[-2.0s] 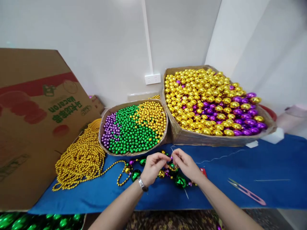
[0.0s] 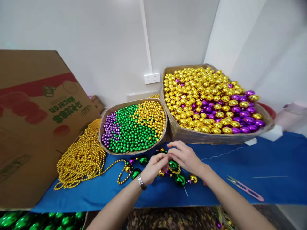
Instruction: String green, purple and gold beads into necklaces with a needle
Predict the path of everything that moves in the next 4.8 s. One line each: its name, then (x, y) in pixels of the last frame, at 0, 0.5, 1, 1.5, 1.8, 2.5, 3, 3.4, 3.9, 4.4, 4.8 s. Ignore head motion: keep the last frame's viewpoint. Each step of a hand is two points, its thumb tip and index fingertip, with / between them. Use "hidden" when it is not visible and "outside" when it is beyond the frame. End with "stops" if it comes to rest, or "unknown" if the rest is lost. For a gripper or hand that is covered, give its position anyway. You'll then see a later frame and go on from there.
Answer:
pink thread snips: (246, 189) (246, 189) (246, 189) (246, 189) (246, 189) (246, 189) (246, 189) (238, 181) (232, 175) (184, 161) (210, 161)
white thread: (218, 155) (217, 155) (217, 155) (217, 156) (218, 155) (217, 155) (222, 154) (200, 150) (214, 154) stops
left hand: (167, 156)/(170, 160) (165, 154)/(167, 158) (168, 155)/(169, 160) (164, 154)/(165, 157) (159, 155)/(159, 162) (161, 159)/(163, 165) (184, 170)/(184, 161) (183, 169)/(186, 167) (180, 166)/(185, 158) (179, 167)/(184, 155) (176, 165)/(181, 153)
right hand: (170, 154)/(168, 156) (167, 158)/(165, 160) (167, 162)/(164, 161) (172, 161)/(174, 165) (187, 147)/(183, 154) (175, 162)/(176, 163) (185, 149)/(183, 154) (216, 153)/(211, 153) (237, 178)/(228, 173) (187, 163)/(181, 164) (211, 164)/(207, 161)

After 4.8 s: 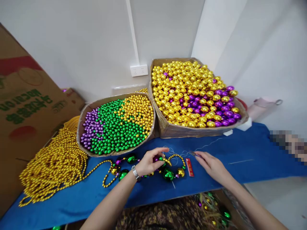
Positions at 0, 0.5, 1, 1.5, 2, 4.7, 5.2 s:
pink thread snips: (196, 155) (212, 167) stops
red lighter: (190, 167) (190, 166) (175, 151) (172, 151) (172, 147) (202, 168) (202, 168)
white thread: (199, 148) (199, 148) (207, 145) (204, 147) (206, 146) (203, 171) (215, 165)
left hand: (164, 162)/(168, 150) (163, 160)/(166, 146) (165, 163)/(166, 143) (163, 160)/(163, 141) (164, 159)/(163, 139) (182, 138)/(184, 136) (192, 165)/(202, 178)
right hand: (196, 157)/(192, 154) (189, 165)/(189, 158) (172, 154)/(173, 154) (168, 152)/(171, 154) (166, 148)/(171, 149) unknown

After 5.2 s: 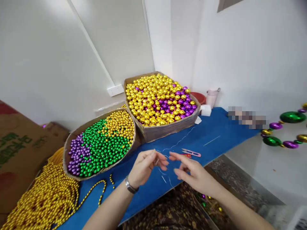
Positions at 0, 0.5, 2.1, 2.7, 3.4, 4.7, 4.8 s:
white thread: (170, 147) (156, 150) (163, 160) (156, 161) (159, 159) (155, 175) (155, 174)
left hand: (155, 152)/(164, 160) (140, 159)/(146, 163) (130, 181)/(136, 179) (126, 196)/(132, 196) (122, 185)/(127, 183) (123, 196)/(124, 196) (123, 194)/(124, 194)
right hand: (177, 167)/(171, 157) (206, 165)/(204, 161) unknown

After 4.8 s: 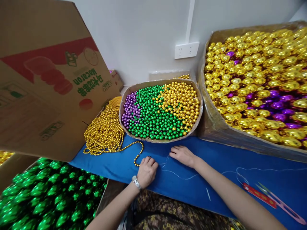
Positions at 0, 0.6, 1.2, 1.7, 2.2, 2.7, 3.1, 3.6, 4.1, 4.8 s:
long gold bead strand: (105, 133) (104, 135) (103, 138) (102, 138) (102, 139) (103, 138) (101, 141) (99, 140) (105, 137) (108, 135)
white thread: (197, 175) (236, 175) (235, 178) (234, 178) (237, 179) (236, 178) (239, 180) (237, 177) (253, 173) (229, 170)
left hand: (156, 166)/(157, 167) (181, 162)/(181, 163) (186, 165)/(186, 165) (184, 164)/(182, 167) (188, 170)/(185, 172) (186, 169)/(190, 171) (189, 166)/(187, 170) (182, 166)/(183, 165) (148, 169)/(148, 168) (137, 175)/(136, 176)
right hand: (172, 153)/(171, 156) (191, 166)/(188, 167) (189, 170)/(181, 160) (189, 171)/(184, 166) (191, 168)/(184, 163) (191, 171)/(186, 168) (202, 161)/(195, 161) (195, 166)/(191, 161) (216, 178)/(215, 178) (213, 192)/(212, 195)

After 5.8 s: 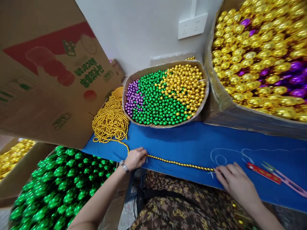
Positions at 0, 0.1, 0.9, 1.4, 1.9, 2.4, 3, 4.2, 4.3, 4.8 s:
pink thread snips: (285, 180) (285, 180) (285, 180) (285, 180) (231, 151) (186, 142) (199, 141) outside outside outside
long gold bead strand: (111, 121) (109, 122) (107, 124) (111, 121) (108, 124) (107, 123) (108, 123) (120, 123) stops
short gold bead strand: hidden hidden (207, 138) (242, 138) (245, 141) stops
white thread: (228, 149) (247, 149) (239, 150) (283, 139) (241, 143) (241, 143) (241, 143) hidden hidden hidden
left hand: (144, 155)/(146, 156) (148, 146)/(150, 147) (152, 139)/(147, 142) (143, 132)/(141, 133) (145, 131)/(142, 134) (143, 131)/(141, 134) (156, 133)/(154, 134) outside outside outside
right hand: (215, 169)/(216, 170) (217, 154)/(218, 155) (174, 140)/(175, 141) (295, 154)/(289, 151) (237, 155)/(229, 146) (186, 144)/(186, 139) (202, 142)/(199, 136) outside outside outside

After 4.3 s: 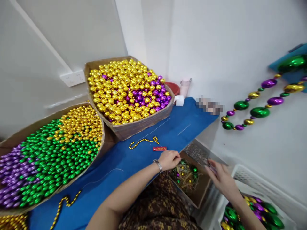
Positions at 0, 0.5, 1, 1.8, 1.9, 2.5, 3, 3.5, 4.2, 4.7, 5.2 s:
pink thread snips: (212, 169) (186, 165) (176, 145) (178, 147) stops
short gold bead strand: (144, 141) (144, 141) (144, 141) (144, 141) (144, 141) (144, 141) (144, 141) (144, 141) (144, 141) (136, 130) (155, 134)
long beading needle: (184, 130) (184, 130) (184, 130) (152, 145) (142, 157) (139, 161) (139, 161) (138, 162) (148, 175) (146, 98) (130, 83)
white thread: hidden hidden (159, 127) (147, 133) (147, 133) (147, 133) (147, 133) (147, 133) (145, 134) (138, 139) (135, 153)
left hand: (179, 158)/(180, 160) (182, 158)/(182, 159) (145, 134)/(146, 135) (128, 160)/(131, 160) (128, 161)/(132, 161) (127, 162)/(131, 163) (127, 162)/(132, 164) (127, 162)/(132, 163) (126, 157)/(129, 159) (121, 153)/(123, 156) (113, 160)/(116, 160)
right hand: (206, 166)/(207, 161) (189, 166)/(186, 161) (177, 147)/(175, 143) (157, 148)/(153, 147) (146, 159)/(142, 158) (141, 165)/(138, 164) (140, 165)/(137, 164) (139, 165)/(136, 165) (135, 167)/(129, 167) (130, 112)/(133, 115) (114, 107)/(120, 109)

